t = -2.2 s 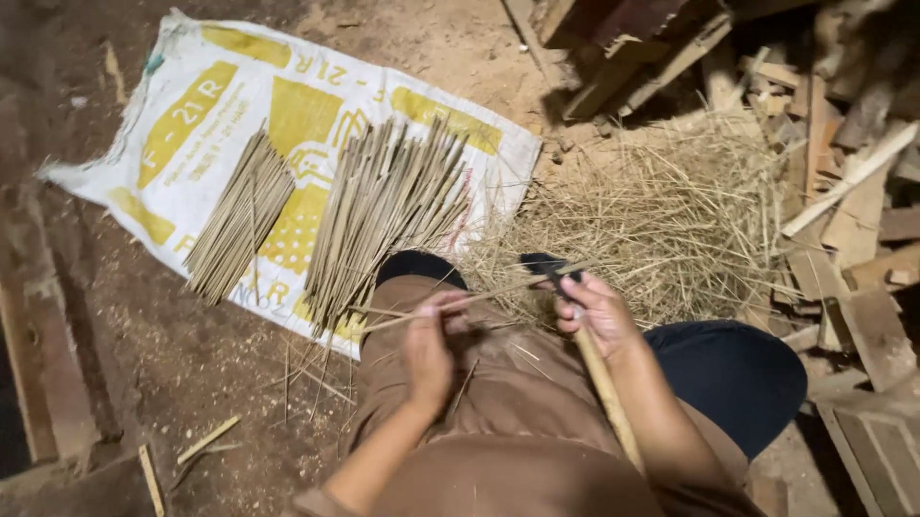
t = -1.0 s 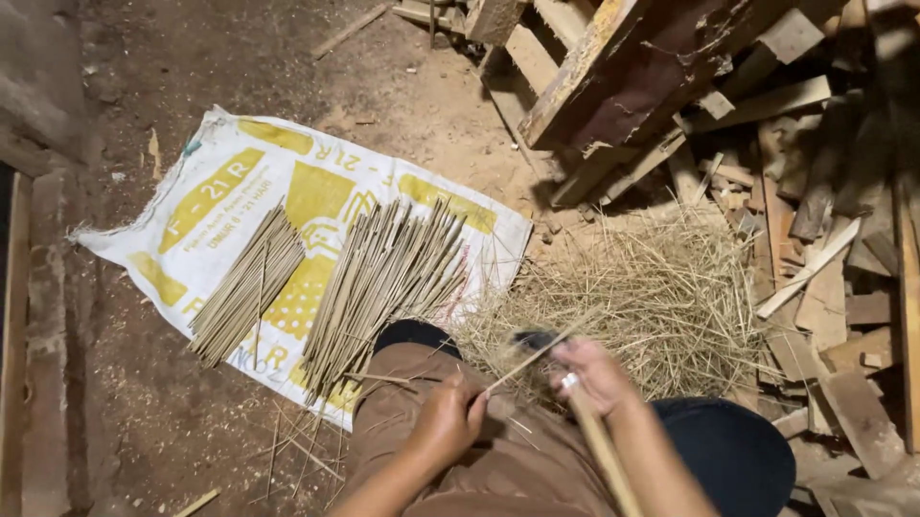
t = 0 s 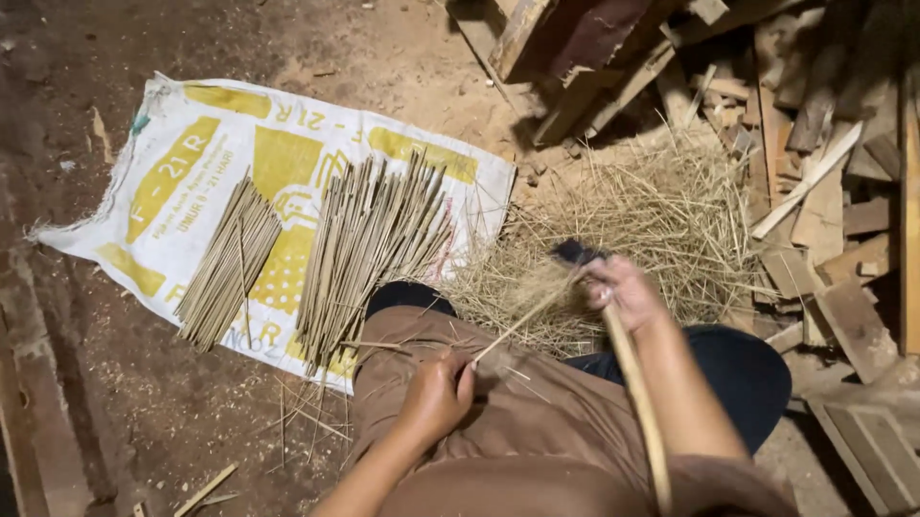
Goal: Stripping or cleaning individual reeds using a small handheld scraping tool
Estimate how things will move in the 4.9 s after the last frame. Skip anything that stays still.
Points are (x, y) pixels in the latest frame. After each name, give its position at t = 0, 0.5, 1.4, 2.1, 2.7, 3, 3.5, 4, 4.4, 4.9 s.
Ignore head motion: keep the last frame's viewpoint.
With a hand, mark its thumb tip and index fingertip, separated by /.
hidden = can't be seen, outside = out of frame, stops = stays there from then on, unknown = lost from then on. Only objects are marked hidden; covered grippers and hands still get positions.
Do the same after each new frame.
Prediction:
scraping knife with long wooden handle: (625, 356) (638, 345) (617, 362) (553, 404) (598, 385) (546, 402) (574, 382) (588, 377) stops
thin reed stick: (523, 319) (529, 322) (524, 324) (515, 338) (516, 338) (497, 347) (482, 357) (445, 386) (444, 386) (435, 385)
left hand: (469, 368)/(472, 372) (469, 375)/(485, 365) (470, 380)/(488, 362) (474, 379)/(499, 373) (465, 382)/(489, 383) (487, 369)/(493, 366) (486, 365)/(485, 365) (481, 365)/(476, 365) (485, 362)/(477, 364) (476, 362)/(469, 363)
right hand: (584, 269)/(583, 266) (600, 262)/(604, 265) (572, 277)/(565, 279) (518, 346)/(510, 344) (552, 312)/(545, 307) (501, 345)/(503, 341) (529, 316)/(533, 314) (552, 306)/(552, 301) (544, 317)/(542, 311) (545, 311)/(546, 307)

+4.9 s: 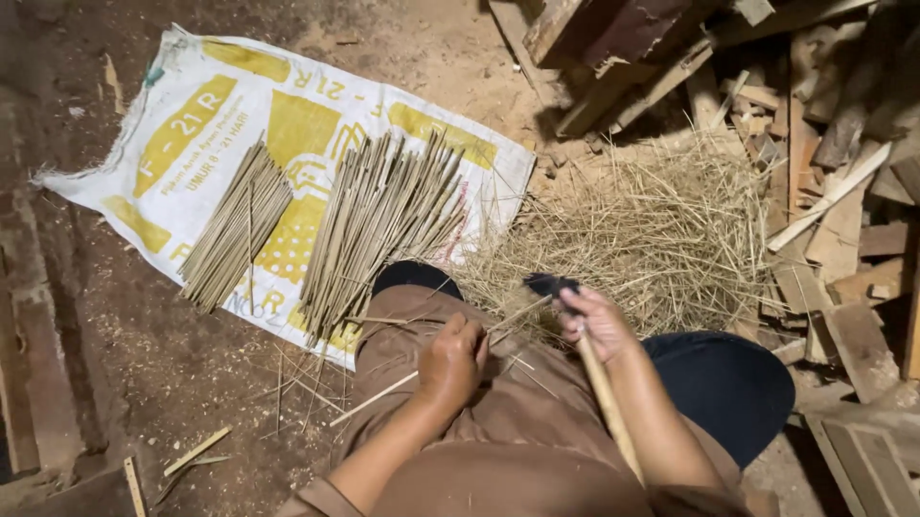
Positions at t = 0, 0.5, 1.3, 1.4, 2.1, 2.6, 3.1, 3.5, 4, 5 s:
scraping knife with long wooden handle: (594, 366) (611, 359) (618, 363) (567, 379) (546, 374) (575, 376) (581, 370) (658, 341) (664, 339) (605, 344)
thin reed stick: (443, 359) (431, 352) (543, 311) (540, 301) (530, 298) (537, 302) (528, 301) (541, 291) (536, 296) (410, 377)
left hand: (485, 340)/(478, 340) (471, 338)/(463, 343) (485, 354)/(493, 357) (488, 346)/(491, 345) (491, 334)/(492, 333) (489, 351)/(496, 355) (487, 338)/(490, 337) (476, 348)/(476, 345) (468, 345)/(463, 345) (472, 342)/(469, 339)
right hand: (557, 296)/(557, 291) (582, 287)/(583, 281) (585, 285)/(585, 277) (533, 304)/(541, 302) (517, 319)/(523, 316) (542, 306)/(546, 306) (539, 305)/(547, 301) (638, 250)/(644, 251) (630, 245)/(640, 245) (561, 272)/(563, 269)

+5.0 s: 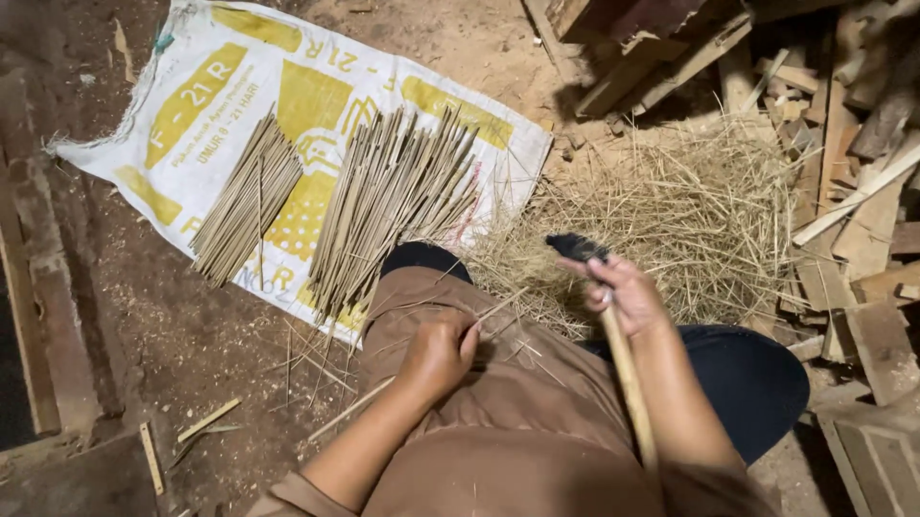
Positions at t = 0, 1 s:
scraping knife with long wooden handle: (617, 340) (509, 299)
thin reed stick: (417, 365) (371, 341)
left hand: (480, 332)/(478, 328) (414, 298)/(413, 300)
right hand: (575, 265)/(577, 261) (461, 258)/(461, 255)

